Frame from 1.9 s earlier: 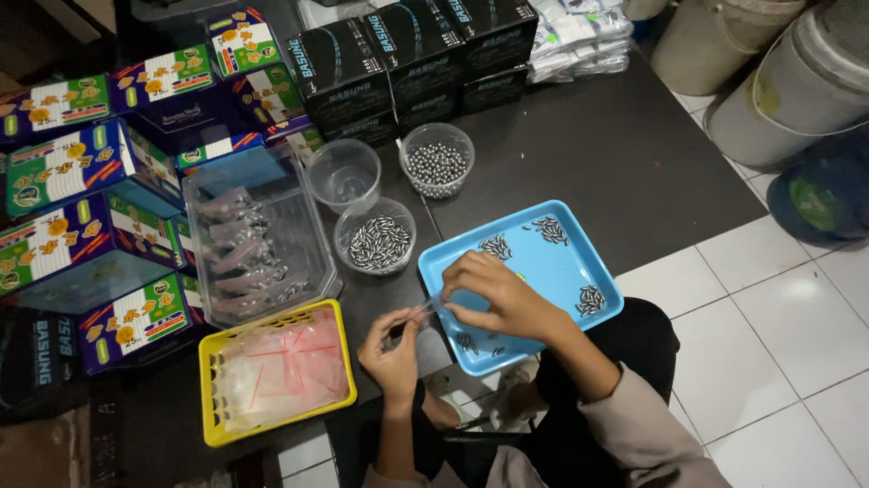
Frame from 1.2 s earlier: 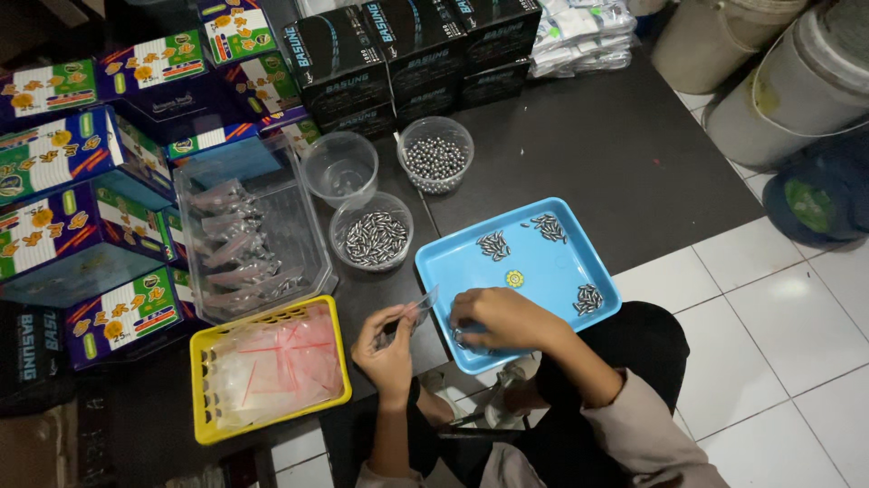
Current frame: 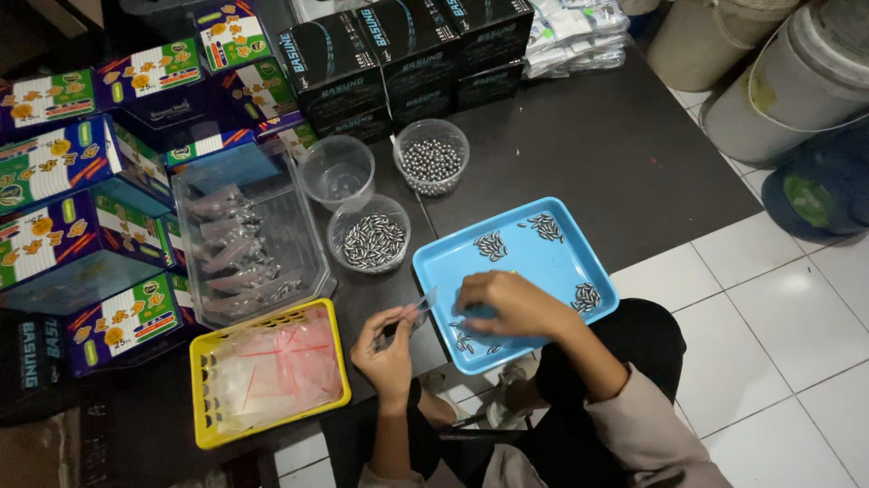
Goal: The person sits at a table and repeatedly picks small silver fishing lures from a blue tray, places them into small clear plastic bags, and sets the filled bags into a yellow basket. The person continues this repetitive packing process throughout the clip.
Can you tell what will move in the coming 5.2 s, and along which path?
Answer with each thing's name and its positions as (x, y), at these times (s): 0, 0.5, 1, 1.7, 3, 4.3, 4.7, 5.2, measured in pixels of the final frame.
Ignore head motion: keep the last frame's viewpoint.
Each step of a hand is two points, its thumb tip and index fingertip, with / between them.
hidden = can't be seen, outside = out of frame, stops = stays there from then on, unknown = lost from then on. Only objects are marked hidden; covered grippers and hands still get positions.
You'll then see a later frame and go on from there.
right hand: (466, 326)/(458, 316) (448, 297)/(448, 292) (451, 295)/(444, 286) (454, 317)/(453, 311) (452, 297)/(450, 289) (478, 343)/(477, 337) (476, 341)/(469, 345) (465, 326)/(467, 321)

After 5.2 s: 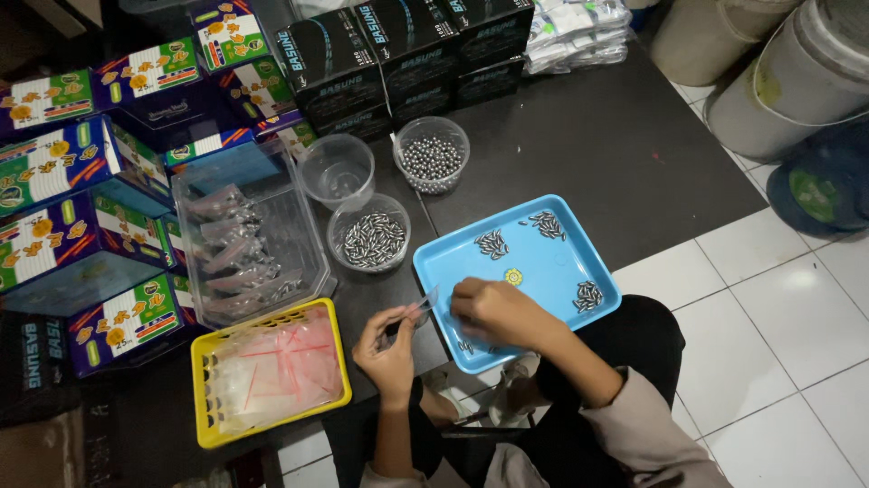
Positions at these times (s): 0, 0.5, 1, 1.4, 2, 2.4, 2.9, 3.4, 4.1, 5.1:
right hand: (465, 325)/(467, 320) (450, 309)/(449, 305) (474, 355)/(466, 340) (469, 314)/(459, 306) (461, 299)/(467, 300) (469, 348)/(461, 345) (447, 317)/(447, 310) (457, 301)/(455, 302) (444, 303)/(438, 299) (474, 349)/(481, 342)

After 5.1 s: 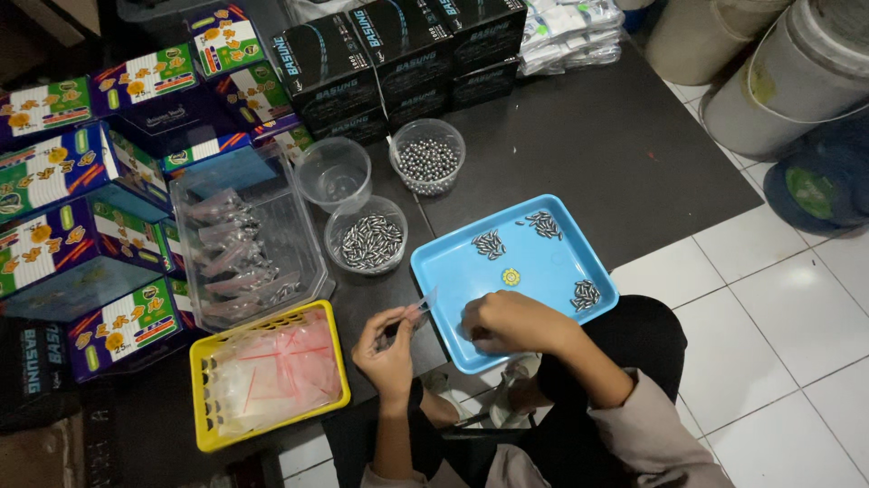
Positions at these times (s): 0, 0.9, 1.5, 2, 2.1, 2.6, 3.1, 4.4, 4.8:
small clear zip bag: (422, 308) (423, 311) (420, 310) (417, 310) (424, 304) (469, 316) (487, 321) (477, 345) (465, 344)
bunch of small silver lures: hidden hidden hidden (414, 323) (426, 327) (485, 343) (488, 334) hidden hidden
left hand: (413, 314)/(405, 312) (419, 314)/(411, 313) (417, 316)/(406, 313) (408, 309)/(398, 309) (418, 308)/(407, 305) (448, 304)/(443, 295) (467, 311)/(470, 304) (468, 342)/(438, 355) (440, 345)/(435, 342)
right hand: (470, 349)/(477, 342) (435, 315)/(428, 305) (434, 306)/(423, 306) (434, 310)/(421, 292) (429, 317)/(421, 311) (491, 333)/(491, 338) (505, 316)/(509, 311) (485, 349)/(480, 348) (475, 346)/(470, 346)

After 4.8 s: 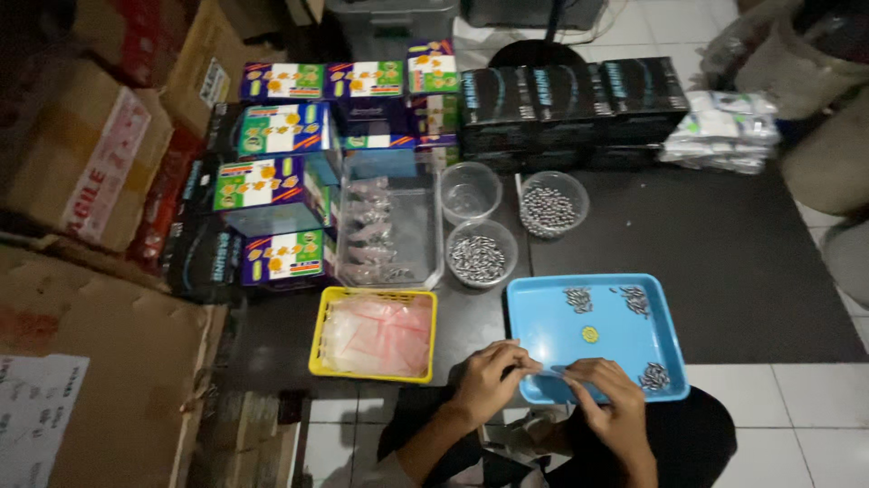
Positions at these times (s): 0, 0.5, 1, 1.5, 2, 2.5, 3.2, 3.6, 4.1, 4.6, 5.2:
small clear zip bag: (551, 375) (497, 307) (417, 233) (391, 253) (393, 276) (390, 276) (381, 276) stops
small clear zip bag: hidden hidden hidden hidden hidden hidden hidden hidden (406, 338) (431, 341) (529, 344)
bunch of small silver lures: hidden (488, 312) (408, 251) hidden hidden hidden (391, 276) stops
left hand: (532, 367)/(530, 363) (394, 270)/(409, 255) (391, 276)/(387, 271) (397, 283)/(383, 285) (380, 281)/(367, 281) (370, 266)/(370, 271) (352, 304)/(355, 297) (352, 358)/(351, 342) (398, 352)/(381, 309) (426, 369)/(420, 331) (507, 353)/(500, 346)
right hand: (568, 380)/(563, 379) (509, 295)/(510, 299) (421, 215)/(420, 212) (390, 236)/(389, 236) (398, 265)/(399, 266) (402, 265)/(390, 264) (396, 301)/(398, 294) (405, 357)/(401, 333) (411, 346)/(409, 344) (443, 341)/(450, 333) (571, 347)/(577, 355)

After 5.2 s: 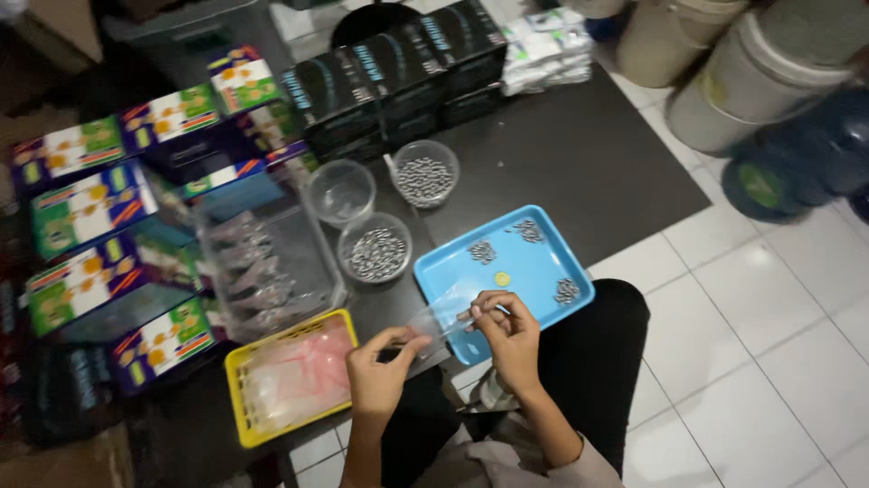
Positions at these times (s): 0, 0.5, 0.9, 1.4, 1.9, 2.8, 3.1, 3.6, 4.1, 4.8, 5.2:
small clear zip bag: (440, 323) (476, 343) (468, 334) (477, 341) (474, 356) (432, 337) (429, 337) (427, 336) (429, 337) (427, 341) (429, 326)
bunch of small silver lures: (481, 252) (481, 252) (481, 252) (481, 252) (481, 252) (477, 248) (446, 270) (443, 295) (444, 294) (462, 334) (465, 334)
left hand: (426, 339)/(417, 335) (484, 341)/(470, 346) (475, 338)/(468, 331) (488, 336)/(494, 315) (501, 380)/(484, 365) (451, 330)/(432, 335) (452, 326)/(432, 332) (451, 326)/(430, 334) (451, 326)/(430, 334) (451, 326)/(428, 337) (457, 317)/(435, 319)
right hand: (476, 310)/(483, 315) (469, 369)/(472, 319) (470, 348)/(471, 322) (477, 342)/(479, 327) (485, 363)/(478, 367) (491, 273)/(476, 243) (463, 294)/(440, 266) (509, 272)/(493, 234) (467, 286)/(435, 256) (486, 344)/(455, 322) (471, 338)/(461, 326)

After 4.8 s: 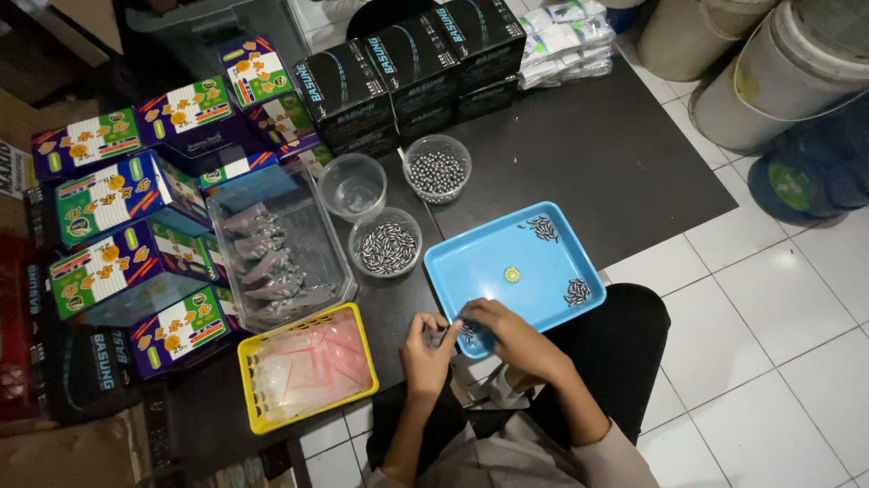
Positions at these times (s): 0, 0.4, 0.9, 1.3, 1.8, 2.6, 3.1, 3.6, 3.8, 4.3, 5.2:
small clear zip bag: (434, 336) (437, 321) (433, 316) stops
left hand: (459, 322)/(436, 332) (465, 314)/(443, 315) (459, 303)/(439, 312) (452, 303)/(441, 309) (449, 300)/(435, 311) (453, 303)/(441, 310) (452, 303)/(439, 308) (452, 313)/(439, 312) (454, 303)/(442, 312) stops
right hand: (494, 342)/(464, 319) (479, 335)/(469, 323) (462, 312)/(459, 302) (459, 304)/(457, 296) (477, 327)/(467, 314) (472, 298)/(465, 291) (465, 321)/(467, 314) (441, 320)/(439, 309) (478, 316)/(474, 306) (484, 343)/(472, 325) (472, 304)/(465, 294)

